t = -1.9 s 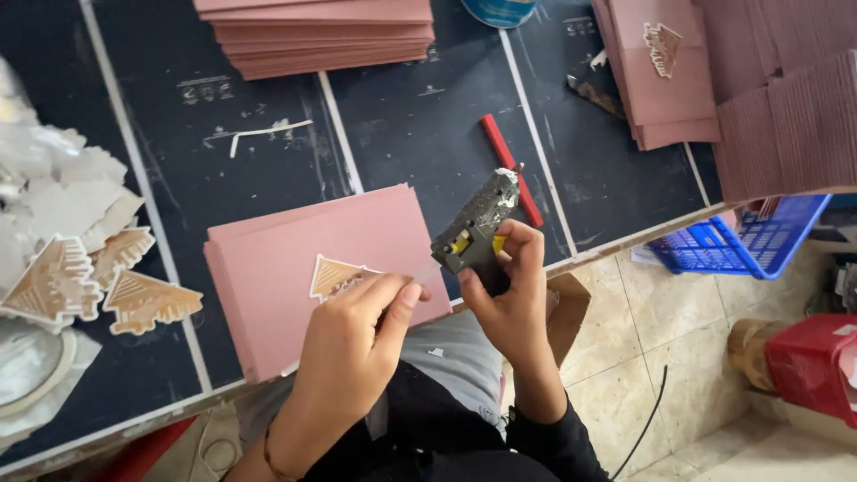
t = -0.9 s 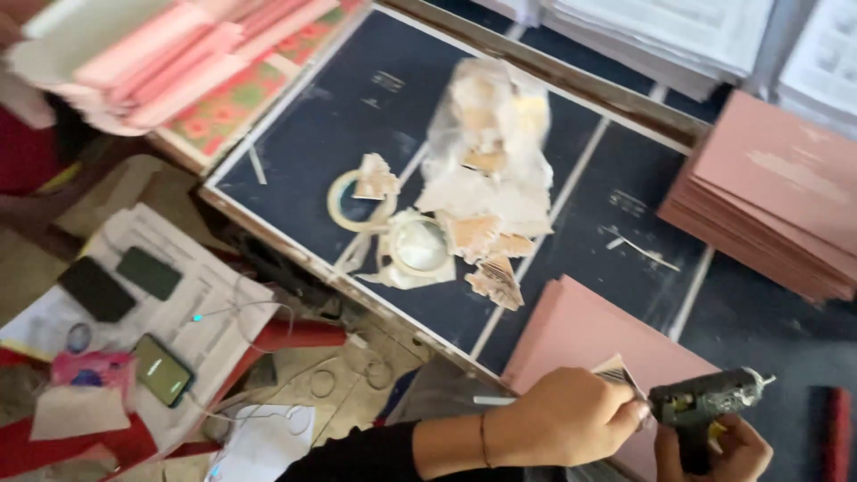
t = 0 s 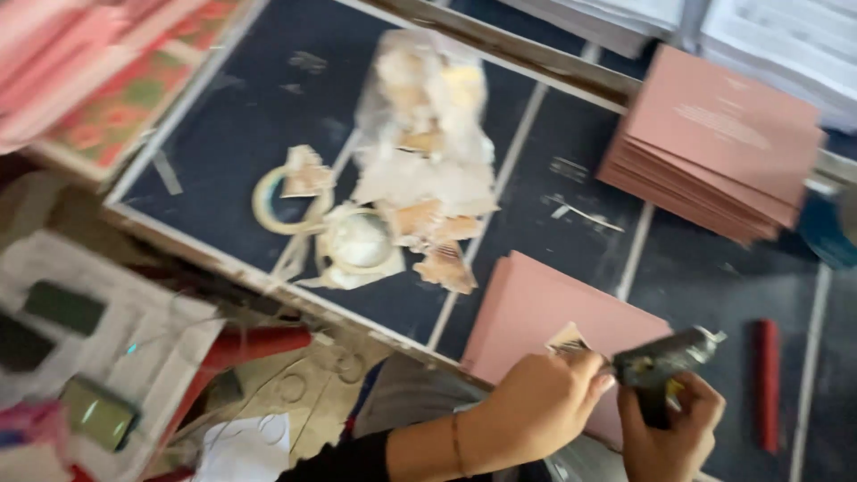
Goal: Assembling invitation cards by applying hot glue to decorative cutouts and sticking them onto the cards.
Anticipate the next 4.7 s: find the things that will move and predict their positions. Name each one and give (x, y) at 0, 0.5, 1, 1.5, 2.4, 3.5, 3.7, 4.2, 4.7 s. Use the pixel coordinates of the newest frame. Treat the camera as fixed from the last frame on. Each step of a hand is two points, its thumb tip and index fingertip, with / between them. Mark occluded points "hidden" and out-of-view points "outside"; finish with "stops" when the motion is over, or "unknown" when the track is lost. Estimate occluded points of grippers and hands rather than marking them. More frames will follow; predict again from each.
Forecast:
black hot glue gun: (659, 364) (809, 425) (843, 428) (691, 408) (675, 406) (671, 406) (664, 411) (762, 402) (821, 397)
long translucent glue stick: (603, 367) (718, 443) outside outside outside outside outside outside (698, 371)
gold house-shaped cutout: (446, 266) (446, 259) (459, 250) (608, 328) (614, 333) (600, 328) (600, 322) (586, 310) (576, 288)
left hand: (612, 386)/(592, 375) (477, 283)/(425, 240) (444, 254)/(431, 246) (588, 327)/(571, 323) (597, 336)/(583, 327) (581, 334)/(567, 322) (579, 328)/(563, 318) (566, 310)/(550, 305) (558, 299)/(548, 294)
right hand: (629, 385)/(683, 379) (776, 415)/(801, 435) (808, 439)/(785, 412) (669, 408)/(651, 405) (653, 407)/(654, 426) (648, 403)/(664, 436) (642, 410)/(658, 444) (727, 415)/(747, 427) (794, 409)/(840, 412)

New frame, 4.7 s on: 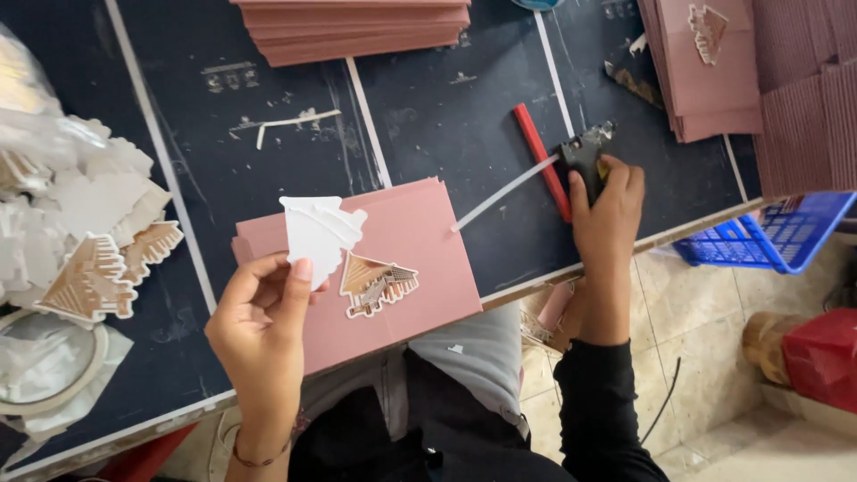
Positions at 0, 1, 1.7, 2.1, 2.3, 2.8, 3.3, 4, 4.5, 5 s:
gold house-shaped cutout: (319, 234) (572, 98) (638, 222) (405, 252) (470, 212) (567, 215) (418, 254) (436, 218) (424, 231) (386, 253)
pink folded invitation card: outside outside (368, 186) (362, 300) (356, 288) (348, 280) (351, 294) (336, 285) (345, 290) (349, 293)
left hand: (305, 265)/(298, 262) (381, 56)/(378, 23) (267, 193)/(259, 158) (310, 250)/(307, 212) (374, 287)/(372, 255) (485, 243)/(470, 226) (387, 373)/(363, 288) (376, 323)/(386, 301) (363, 307)/(349, 308) (356, 308)/(342, 304)
right hand: (578, 176)/(606, 154) (613, 145)/(609, 154) (642, 242)/(648, 242) (452, 260)/(448, 261) (506, 237)/(502, 230) (591, 249)/(584, 241) (460, 269)/(458, 264) (461, 244)/(452, 243) (452, 254)/(447, 249) (424, 269)/(425, 262)

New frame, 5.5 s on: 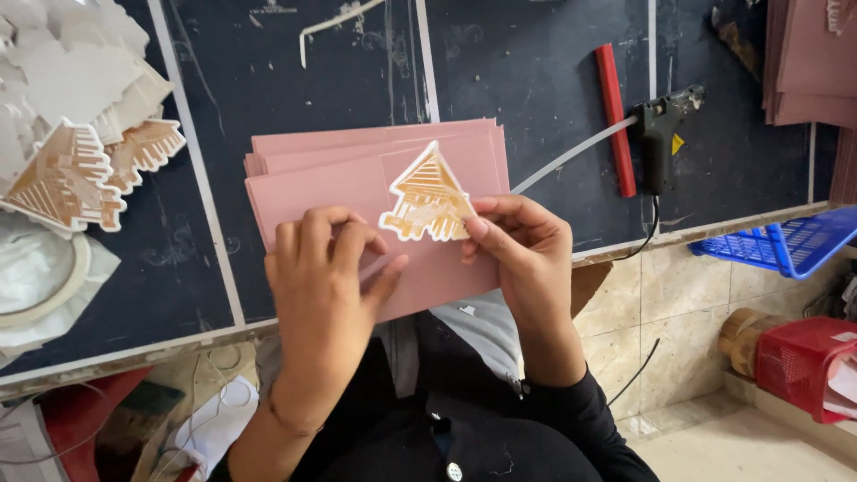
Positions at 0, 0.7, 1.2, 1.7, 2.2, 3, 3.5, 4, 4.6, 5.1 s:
gold house-shaped cutout: (428, 198) (400, 230) (401, 240) (395, 246) (395, 247) (393, 247) (393, 247) (390, 246) (390, 240) (390, 236)
left hand: (405, 257)/(371, 253) (367, 255)/(351, 257) (375, 270)/(358, 278) (371, 276)/(355, 285) (370, 276)/(352, 289) (369, 275)/(351, 290) (369, 276)/(349, 292) (369, 276)/(348, 293) (476, 225)/(434, 116) (323, 259)/(231, 208)
right hand: (470, 222)/(470, 207) (443, 241)/(444, 230) (441, 239)/(440, 224) (433, 238)/(431, 228) (431, 238)/(430, 229) (429, 237)/(432, 237) (430, 237)/(431, 235) (429, 239)/(431, 238) (552, 211)/(557, 193) (513, 257)/(517, 232)

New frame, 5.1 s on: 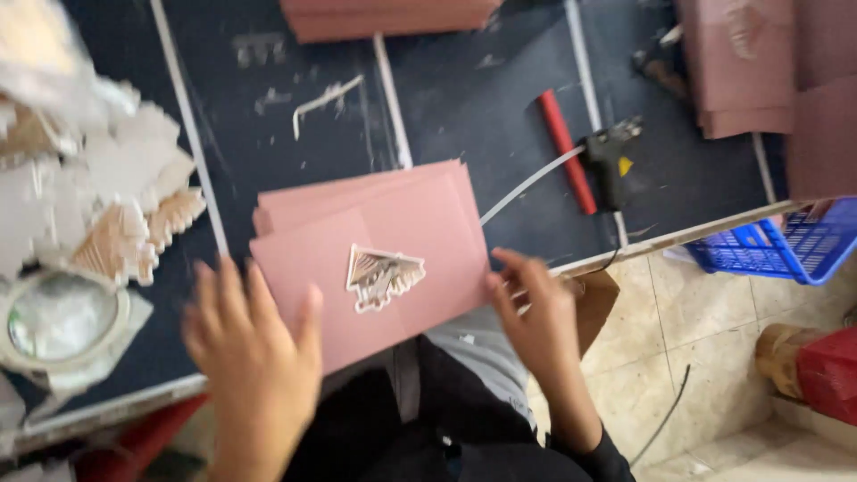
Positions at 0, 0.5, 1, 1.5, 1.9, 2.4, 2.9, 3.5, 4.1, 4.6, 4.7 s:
black hot glue gun: (609, 155) (609, 155) (626, 154) (625, 152) (689, 164) (678, 176) (613, 204) (584, 212) (531, 256) (472, 283) (471, 279)
long translucent glue stick: (532, 179) (532, 179) (534, 186) (532, 179) (739, 214) (753, 220) (730, 261) (704, 281) (674, 340) (658, 371) (656, 373)
gold house-shaped cutout: (113, 245) (113, 245) (113, 245) (113, 245) (113, 245) (112, 233) (110, 250) (236, 314) (233, 295) (365, 251) (373, 254)
gold house-shaped cutout: hidden hidden hidden hidden hidden hidden hidden (206, 268) (229, 279) stops
pink folded invitation card: hidden outside outside (374, 73) (361, 239) stops
left hand: (320, 289)/(243, 252) (371, 138)/(306, 60) outside unknown
right hand: (492, 277)/(494, 255) (593, 214)/(614, 196) (616, 176)/(640, 160) (608, 171)/(640, 158) (686, 169)/(674, 158) (681, 202)/(646, 184) (626, 229)/(579, 216) (588, 240)/(553, 230) (521, 273)/(500, 265) (451, 296)/(467, 295) (449, 292)/(463, 291)

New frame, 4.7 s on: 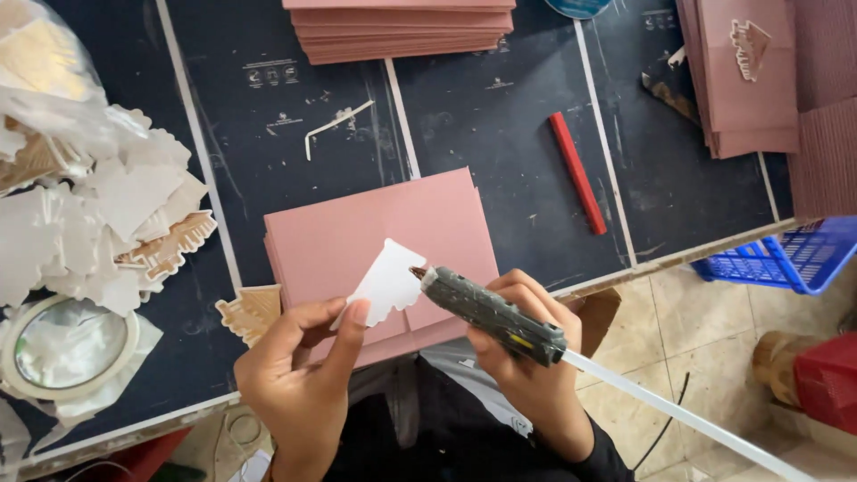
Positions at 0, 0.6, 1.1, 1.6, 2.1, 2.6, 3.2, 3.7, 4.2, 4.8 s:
black hot glue gun: (491, 315) (492, 310) (478, 335) (501, 308) (490, 326) (624, 183) (608, 183) stops
long translucent glue stick: (680, 414) (672, 408) (666, 424) (698, 415) (679, 422) (580, 273) (541, 215) stops
gold house-shaped cutout: (387, 281) (399, 289) (381, 276) (398, 286) (385, 275) (340, 262) (367, 257) (408, 235) (436, 210) (385, 255)
pink folded invitation card: (375, 248) (375, 248) (375, 248) (375, 248) (375, 248) (375, 248) (375, 248) (375, 248) (364, 269) (365, 267)
left hand: (356, 307)/(343, 306) (372, 313)/(360, 313) (350, 305)/(334, 305) (362, 312)/(351, 311) (347, 307)/(331, 303) (301, 287)/(287, 290) (351, 289)/(337, 293) (398, 312)/(386, 288) (416, 310)/(382, 294) (348, 293)/(345, 289)
right hand: (468, 326)/(479, 320) (468, 322)/(483, 321) (456, 346)/(482, 344) (475, 321)/(496, 321) (468, 333)/(498, 339) (606, 209)/(627, 192) (508, 266)/(513, 247) (443, 260)/(449, 257) (470, 238)/(473, 231) (434, 260)/(435, 262)

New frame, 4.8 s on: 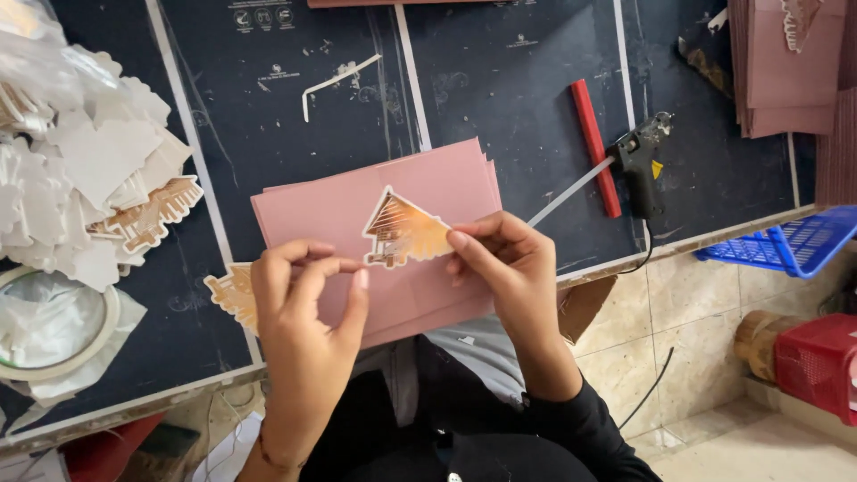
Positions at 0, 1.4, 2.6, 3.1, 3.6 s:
gold house-shaped cutout: (406, 230) (400, 250) stops
left hand: (360, 269)/(357, 264) (374, 279)/(361, 291) (378, 278)/(361, 291) (377, 277)/(360, 295) (393, 231)/(332, 167)
right hand: (454, 236)/(454, 237) (435, 244)/(439, 240) (435, 241)/(437, 237) (435, 241)/(439, 240) (474, 227)/(493, 227)

